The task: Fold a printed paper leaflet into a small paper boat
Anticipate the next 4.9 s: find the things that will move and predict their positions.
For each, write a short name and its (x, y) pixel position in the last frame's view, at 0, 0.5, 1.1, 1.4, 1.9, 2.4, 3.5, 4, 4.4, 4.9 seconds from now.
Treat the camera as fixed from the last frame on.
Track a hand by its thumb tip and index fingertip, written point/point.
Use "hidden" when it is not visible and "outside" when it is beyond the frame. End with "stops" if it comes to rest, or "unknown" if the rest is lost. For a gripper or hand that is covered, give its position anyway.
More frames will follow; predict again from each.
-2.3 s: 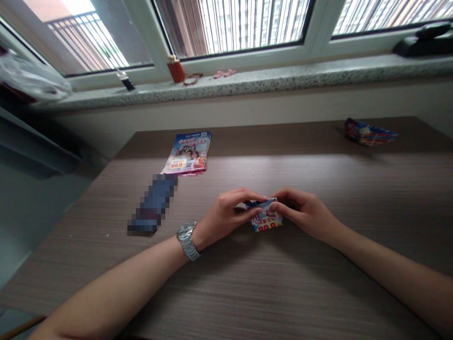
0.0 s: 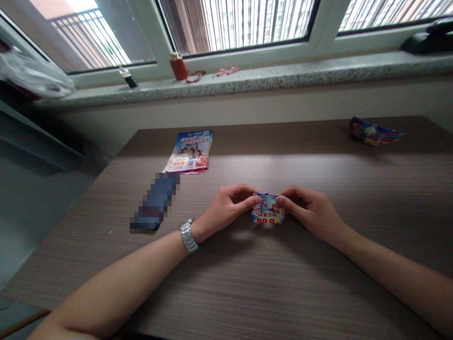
small folded colorful paper leaflet: (268, 209) (268, 211) (267, 211) (268, 212) (267, 213) (267, 218) (269, 213) (267, 212) (264, 203) (261, 197)
left hand: (260, 201)/(262, 199) (260, 200)/(261, 201) (263, 202)/(263, 202) (263, 202)/(261, 206) (264, 203)/(262, 205) (266, 206)/(263, 210) (263, 201)/(261, 206) (264, 204)/(262, 204) (259, 196)/(254, 197) (255, 192)/(247, 194)
right hand: (277, 201)/(277, 206) (277, 202)/(277, 207) (276, 204)/(275, 207) (275, 203)/(276, 208) (276, 205)/(274, 209) (273, 208)/(271, 212) (276, 203)/(276, 208) (272, 210)/(269, 209) (274, 207)/(270, 208) (279, 198)/(278, 207)

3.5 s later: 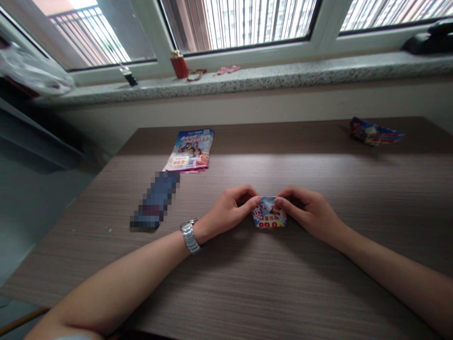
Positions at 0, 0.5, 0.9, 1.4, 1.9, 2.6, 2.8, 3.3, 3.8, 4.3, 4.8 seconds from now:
small folded colorful paper leaflet: (269, 212) (267, 212) (264, 202) (262, 197) (262, 198) (266, 211) (266, 211) (266, 208) stops
left hand: (263, 200)/(261, 205) (265, 203)/(262, 203) (259, 195)/(254, 196) (255, 192)/(248, 193) (256, 192)/(248, 195) (260, 201)/(263, 196) stops
right hand: (276, 203)/(276, 207) (272, 209)/(269, 208) (274, 206)/(270, 208) (280, 198)/(278, 207) (280, 199)/(276, 204) (280, 203)/(277, 207) (278, 206)/(273, 203) (279, 203)/(274, 204) (279, 201)/(273, 204) (281, 200)/(282, 199) (284, 200)/(285, 201)

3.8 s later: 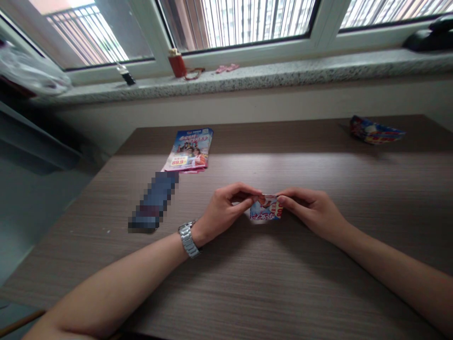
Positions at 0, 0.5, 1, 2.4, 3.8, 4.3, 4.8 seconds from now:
small folded colorful paper leaflet: (265, 208) (265, 204) (266, 205) (268, 208) (274, 210) stops
left hand: (257, 201)/(261, 196) (255, 201)/(259, 194) (256, 201)/(261, 195) (258, 200)/(260, 195) (263, 204)/(263, 190) (269, 214)/(266, 213) (267, 214)/(269, 209)
right hand: (278, 200)/(273, 204) (281, 199)/(281, 198) (283, 199)/(285, 200) (278, 198)/(279, 201) (270, 208)/(272, 209) (272, 205)/(274, 206) (272, 210)/(271, 211)

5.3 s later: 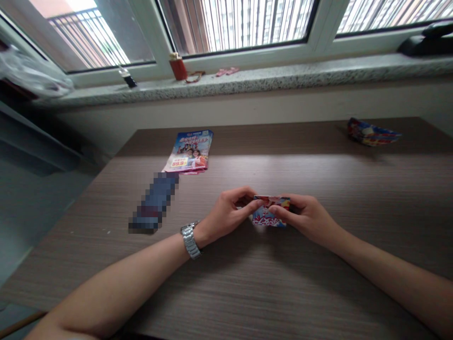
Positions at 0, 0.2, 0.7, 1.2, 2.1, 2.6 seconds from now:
small folded colorful paper leaflet: (270, 211) (270, 211) (276, 202) (272, 199) stops
left hand: (263, 205)/(261, 205) (263, 204)/(261, 204) (266, 219)/(274, 208) (270, 231)/(275, 207) (265, 236)/(272, 209) (266, 233)/(274, 209)
right hand: (270, 211)/(269, 213) (273, 205)/(274, 211) (277, 196)/(281, 198) (275, 207)/(265, 187) (271, 219)/(259, 191) (271, 217)/(262, 188)

